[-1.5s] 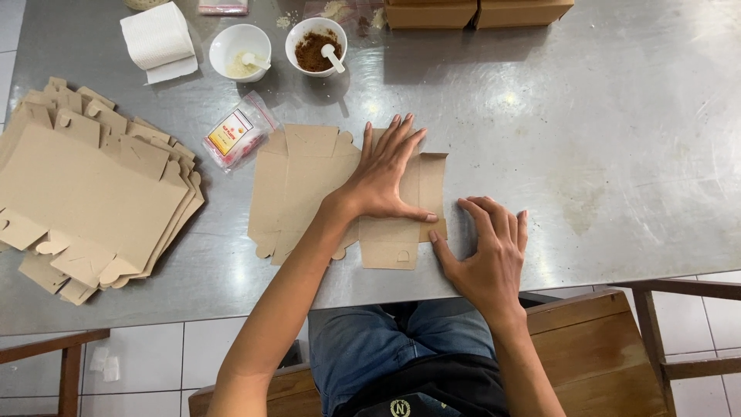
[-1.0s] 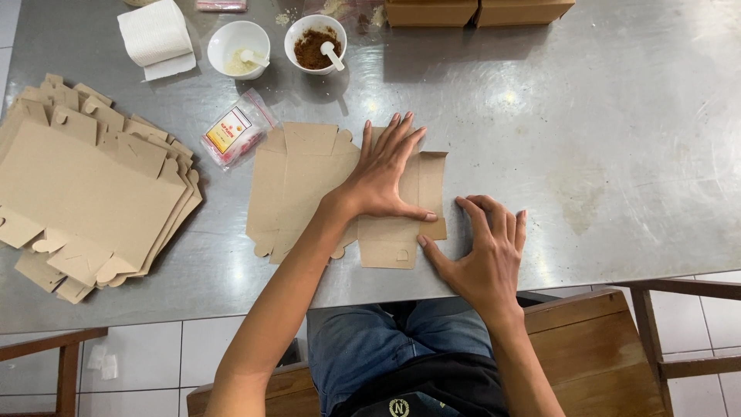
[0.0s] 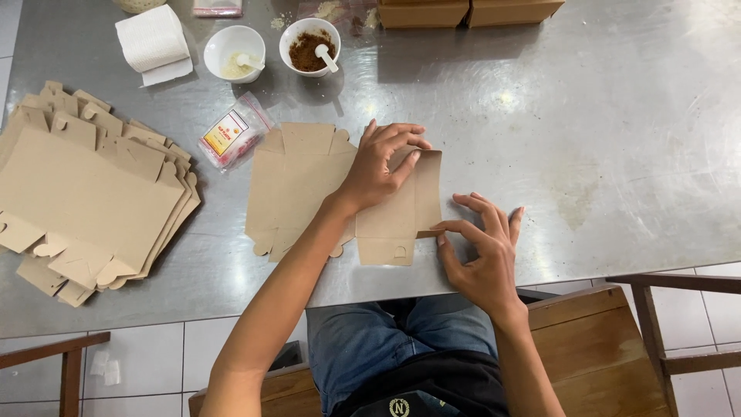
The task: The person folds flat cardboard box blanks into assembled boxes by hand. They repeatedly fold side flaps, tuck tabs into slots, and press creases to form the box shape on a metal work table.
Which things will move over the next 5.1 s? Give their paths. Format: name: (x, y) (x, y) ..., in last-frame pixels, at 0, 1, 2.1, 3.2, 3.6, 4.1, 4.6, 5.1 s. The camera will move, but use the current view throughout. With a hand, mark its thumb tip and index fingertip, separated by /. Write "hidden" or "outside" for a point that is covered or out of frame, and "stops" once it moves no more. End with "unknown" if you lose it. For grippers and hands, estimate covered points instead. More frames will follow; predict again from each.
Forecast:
left hand: (418, 155)/(429, 150) (403, 153)/(412, 141) (397, 216)/(398, 161) (392, 219)/(407, 165) (395, 218)/(407, 163) stops
right hand: (444, 242)/(432, 228) (401, 254)/(393, 237) (412, 136)/(414, 133) (395, 150)/(408, 122) (413, 147)/(408, 125) (411, 148)/(397, 111) (398, 150)/(397, 103) (419, 148)/(393, 102)

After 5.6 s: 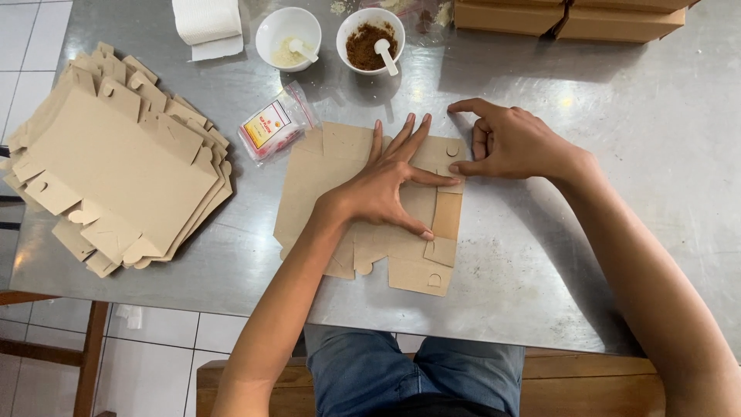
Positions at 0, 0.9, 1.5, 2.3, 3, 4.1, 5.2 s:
right hand: (460, 173)/(449, 111) (458, 191)/(445, 117) (429, 264)/(408, 139) (435, 266)/(413, 139) (424, 261)/(419, 133) (442, 271)/(415, 138) (427, 261)/(418, 137)

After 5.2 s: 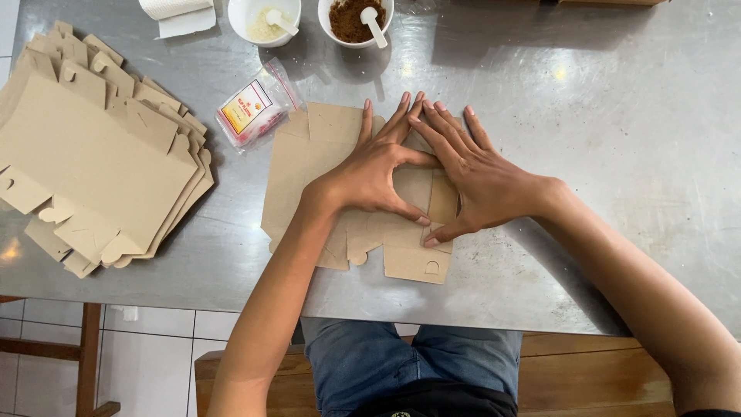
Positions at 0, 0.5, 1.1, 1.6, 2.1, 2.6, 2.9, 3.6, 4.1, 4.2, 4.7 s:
left hand: (431, 224)/(451, 165) (430, 225)/(452, 164) (431, 224)/(451, 166) (445, 180)/(450, 116) (488, 237)/(446, 201) (456, 278)/(477, 209) (479, 297)/(485, 198) (488, 238)/(492, 213) (488, 240)/(485, 201) (487, 241)/(485, 200) (496, 245)/(479, 221)
right hand: (424, 249)/(411, 116) (438, 258)/(409, 118) (417, 245)/(409, 117) (475, 139)/(460, 106) (494, 146)/(474, 142) (482, 136)/(473, 101) (490, 142)/(484, 136) (490, 162)/(481, 150) (486, 155)/(491, 147) (483, 154)/(491, 146) (497, 120)/(489, 113)

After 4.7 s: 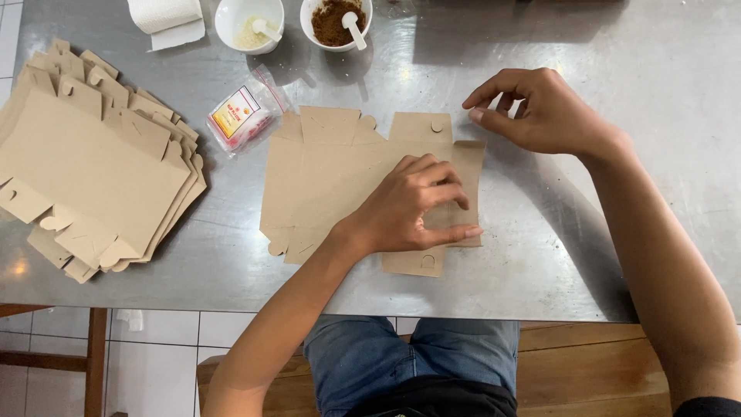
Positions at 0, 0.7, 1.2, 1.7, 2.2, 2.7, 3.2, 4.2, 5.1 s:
flat brown cardboard box blank: (366, 189) (368, 189) (431, 156) (430, 137) (421, 136) stops
left hand: (476, 235)/(461, 213) (452, 182)/(436, 176) (460, 186)/(453, 162) (442, 174)/(429, 153) (454, 193)/(436, 141) (451, 198)/(438, 129) (448, 196)/(460, 165) stops
right hand: (474, 114)/(467, 108) (447, 138)/(455, 130) (546, 125)/(541, 108) (484, 186)/(487, 176) (477, 178)/(470, 153) (467, 214)/(470, 99) (466, 177)/(474, 90) (468, 211)/(473, 92) (473, 151)/(488, 85)

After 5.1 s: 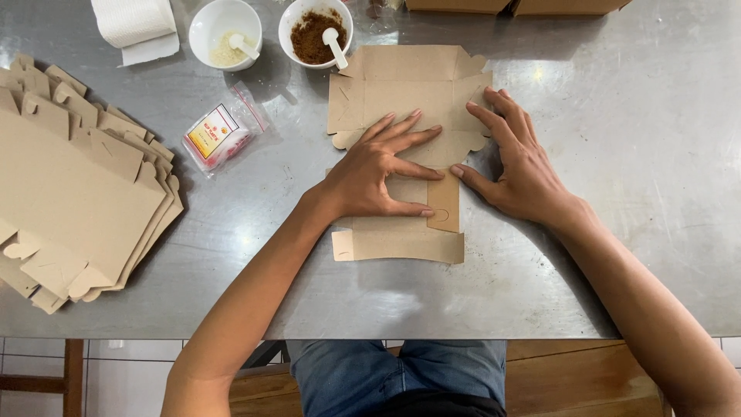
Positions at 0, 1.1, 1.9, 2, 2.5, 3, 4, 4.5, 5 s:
left hand: (432, 215)/(444, 180) (431, 215)/(445, 180) (432, 215)/(444, 180) (430, 214)/(443, 182) (333, 183)/(316, 153) (342, 194)/(329, 168) (358, 173)/(353, 146) (351, 213)/(359, 139) (351, 226)/(362, 132)
right hand: (456, 170)/(469, 104) (450, 202)/(464, 105) (453, 198)/(460, 111) (454, 213)/(457, 115) (438, 193)/(435, 174) (395, 174)/(392, 167) (406, 164)/(373, 180) stops

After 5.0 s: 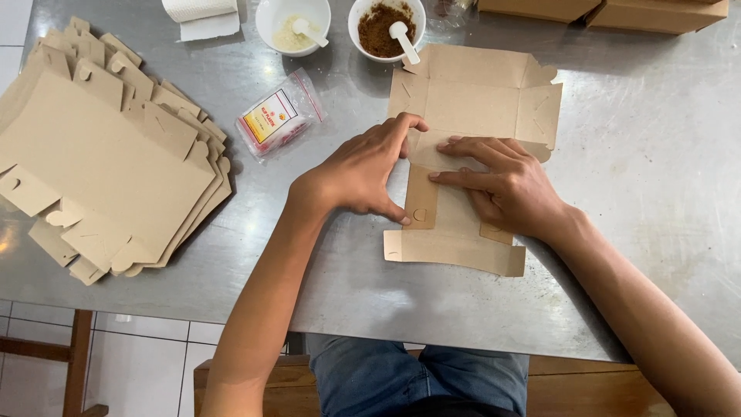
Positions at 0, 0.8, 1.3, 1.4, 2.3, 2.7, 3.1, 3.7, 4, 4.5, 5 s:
left hand: (401, 227)/(423, 132) (412, 176)/(417, 140) (403, 222)/(420, 145) (402, 223)/(420, 146) (411, 168)/(417, 140) (411, 183)/(419, 140) (409, 194)/(419, 139) (408, 214)/(420, 135) (413, 172)/(418, 136) (411, 198)/(421, 150) (413, 191)/(420, 150)

